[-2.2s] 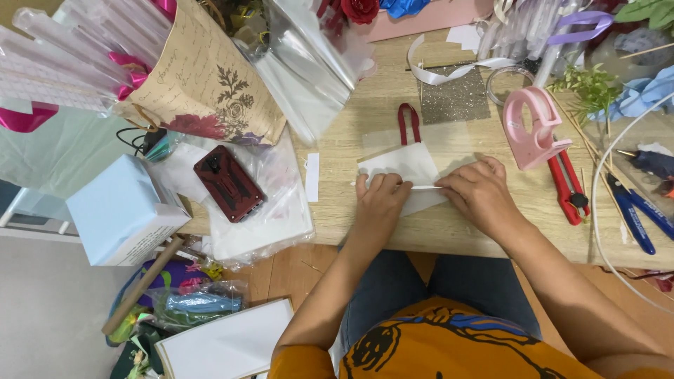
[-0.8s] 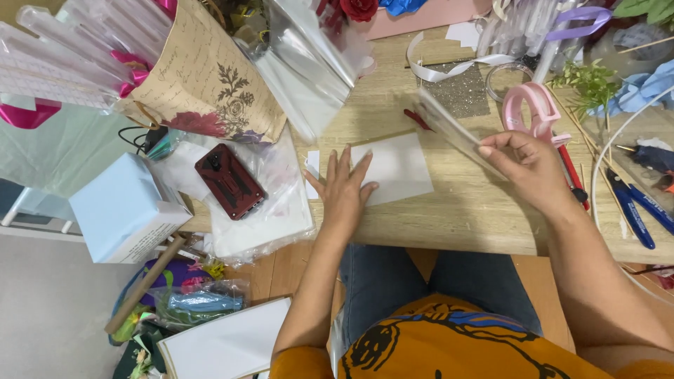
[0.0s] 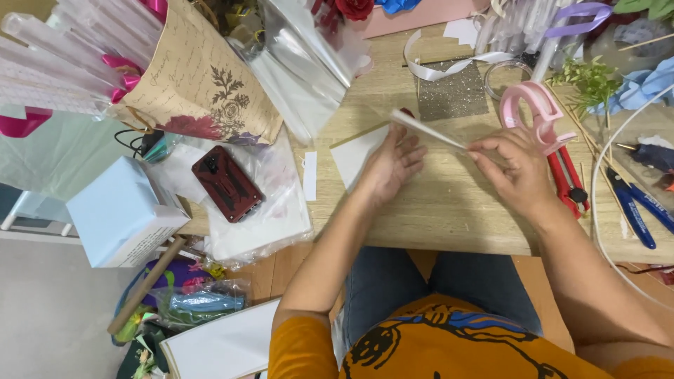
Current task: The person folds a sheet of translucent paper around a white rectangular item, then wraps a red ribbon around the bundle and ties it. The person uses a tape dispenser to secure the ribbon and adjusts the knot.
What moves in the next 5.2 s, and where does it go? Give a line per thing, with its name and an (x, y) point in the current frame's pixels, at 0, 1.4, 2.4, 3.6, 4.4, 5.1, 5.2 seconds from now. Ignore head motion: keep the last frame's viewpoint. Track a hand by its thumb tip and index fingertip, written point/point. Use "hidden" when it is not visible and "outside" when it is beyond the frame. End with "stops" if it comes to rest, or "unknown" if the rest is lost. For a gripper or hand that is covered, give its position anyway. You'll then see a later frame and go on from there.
clear plastic bag with red ribbon handles: (437, 135) (438, 218) (439, 214) (440, 210) (434, 199) (429, 193) (429, 191)
left hand: (393, 125)/(403, 128) (424, 229)/(431, 226) (419, 221)/(423, 221) (420, 216)/(421, 215) (411, 206)/(411, 205) (406, 203)/(407, 199) (406, 200)/(408, 197)
right hand: (472, 157)/(471, 149) (464, 228)/(457, 221) (458, 222)/(458, 215) (470, 222)/(464, 214) (454, 208)/(455, 197) (451, 197)/(452, 187) (447, 200)/(447, 187)

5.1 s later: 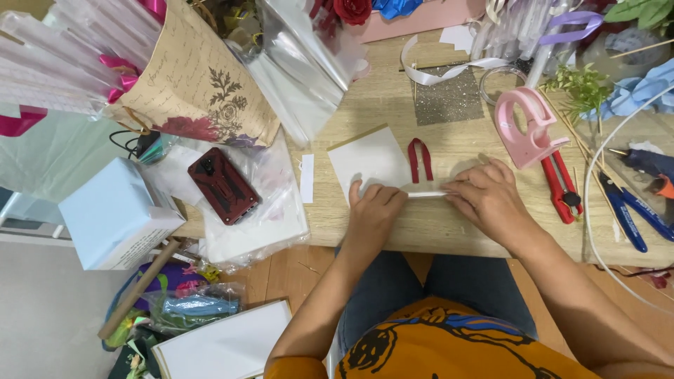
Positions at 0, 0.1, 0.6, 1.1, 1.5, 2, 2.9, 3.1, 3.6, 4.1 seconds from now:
clear plastic bag with red ribbon handles: (424, 193) (425, 191) (424, 185) (422, 179) (422, 172) (428, 139) (443, 152) (444, 153) (409, 149) (390, 158)
left hand: (402, 203)/(403, 199) (402, 200)/(404, 196) (399, 186)/(400, 188) (400, 182)/(398, 182) (408, 180)/(402, 167) (447, 164)/(416, 127) (438, 162)/(448, 143) (440, 167)/(448, 148) (421, 156)/(429, 145) (393, 160)/(401, 148)
right hand: (446, 197)/(448, 187) (442, 199)/(443, 187) (441, 189)/(440, 181) (439, 186)/(437, 176) (438, 179)/(438, 172) (435, 163)/(432, 153) (435, 174)/(440, 128) (435, 176)/(442, 131) (457, 168)/(481, 108) (439, 183)/(428, 171)

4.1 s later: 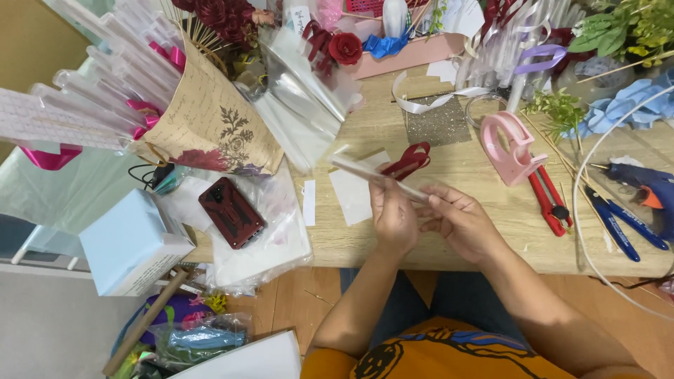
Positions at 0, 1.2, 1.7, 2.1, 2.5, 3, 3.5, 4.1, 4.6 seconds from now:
clear plastic bag with red ribbon handles: (384, 180) (408, 180) (407, 180) (405, 178) (403, 186) (406, 189) (405, 190) (410, 192) (414, 189)
left hand: (386, 181)/(393, 169) (359, 177)/(346, 165) (361, 181)/(347, 169) (363, 185)/(348, 171) (362, 189)/(343, 175) (364, 190)/(341, 171) (364, 193)/(342, 172) (366, 195)/(346, 175) (372, 189)/(361, 175)
right hand: (433, 201)/(422, 191) (485, 164)/(478, 165) (469, 174)/(460, 159) (466, 174)/(470, 149) (455, 169)/(450, 157) (466, 171)/(460, 168) (466, 184)/(459, 167) (461, 198)/(465, 182) (471, 188)/(472, 181)

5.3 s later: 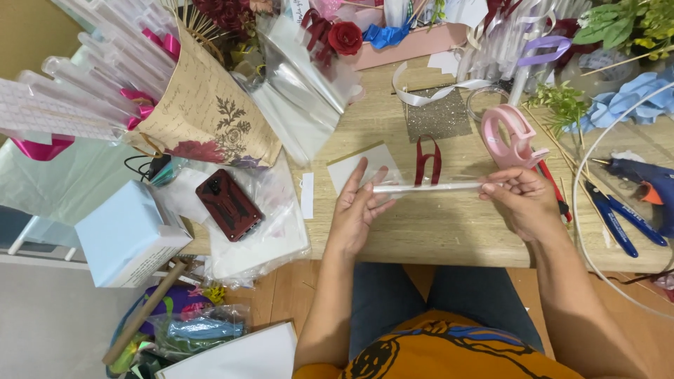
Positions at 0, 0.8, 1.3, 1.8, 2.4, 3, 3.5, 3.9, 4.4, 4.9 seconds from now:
clear plastic bag with red ribbon handles: (429, 187) (429, 189) (420, 191) (407, 183) (445, 219) (440, 217) (452, 210) (444, 200) (438, 194) (438, 195)
left hand: (371, 184)/(364, 159) (371, 197)/(362, 166) (383, 185)/(381, 176) (369, 195)/(361, 198) (443, 281)/(439, 292) (442, 284)/(438, 287) (408, 242)/(428, 240) (451, 200)/(448, 181) (453, 192)/(445, 196) (442, 192)/(440, 193)
right hand: (487, 189)/(491, 178) (487, 190)/(491, 178) (474, 195)/(480, 183) (486, 172)/(475, 163) (466, 169)/(448, 157) (464, 170)/(462, 170) (473, 160)/(480, 156) (445, 183)/(453, 173) (449, 175)/(446, 165) (451, 178)/(443, 175)

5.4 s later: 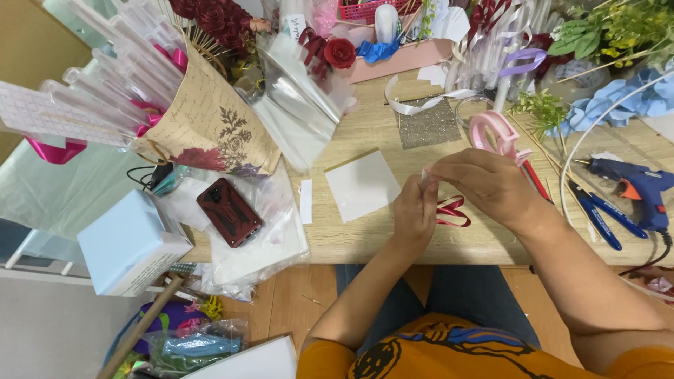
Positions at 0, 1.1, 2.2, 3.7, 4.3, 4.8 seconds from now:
pink tape dispenser: (495, 136) (495, 136) (495, 136) (488, 140) (483, 139) (482, 141)
left hand: (430, 186)/(430, 196) (441, 188)/(438, 197) (433, 182)/(437, 181) (471, 189)/(466, 179) (472, 183)/(466, 177) (473, 181)/(468, 176)
right hand: (442, 172)/(432, 172) (434, 179)/(429, 158) (441, 161)/(440, 159) (509, 154)/(506, 153) (511, 146)/(510, 144) (517, 146)/(521, 152)

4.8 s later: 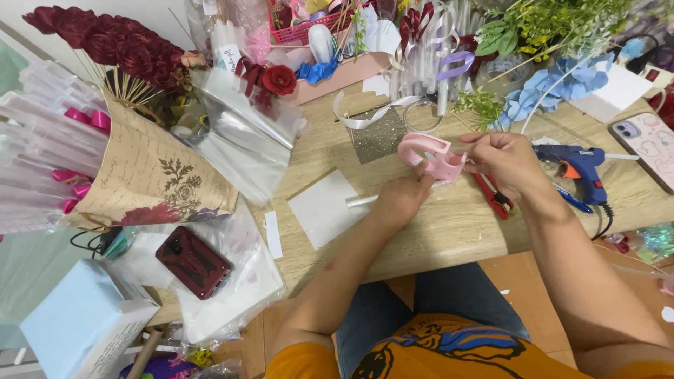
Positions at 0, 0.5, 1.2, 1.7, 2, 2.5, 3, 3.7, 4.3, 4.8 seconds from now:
clear plastic bag with red ribbon handles: (392, 195) (392, 194) (394, 193) (394, 190) (382, 202) (385, 210) (372, 209) (380, 219) (388, 214) (372, 202)
left hand: (432, 188)/(426, 184) (431, 188)/(425, 186) (430, 194)/(425, 185) (402, 180)/(395, 190) (386, 194)/(392, 210) (396, 209)/(397, 213) (376, 203)/(384, 211) (389, 212)/(397, 226) (397, 219)/(400, 207) (374, 205)/(383, 200)
right hand: (465, 150)/(469, 156) (468, 158)/(472, 163) (471, 159)/(476, 163) (504, 159)/(508, 158) (419, 193)/(428, 159) (393, 190)/(400, 150) (399, 200)/(394, 198) (385, 198)/(388, 166) (395, 186)/(403, 163) (409, 175)/(407, 163)

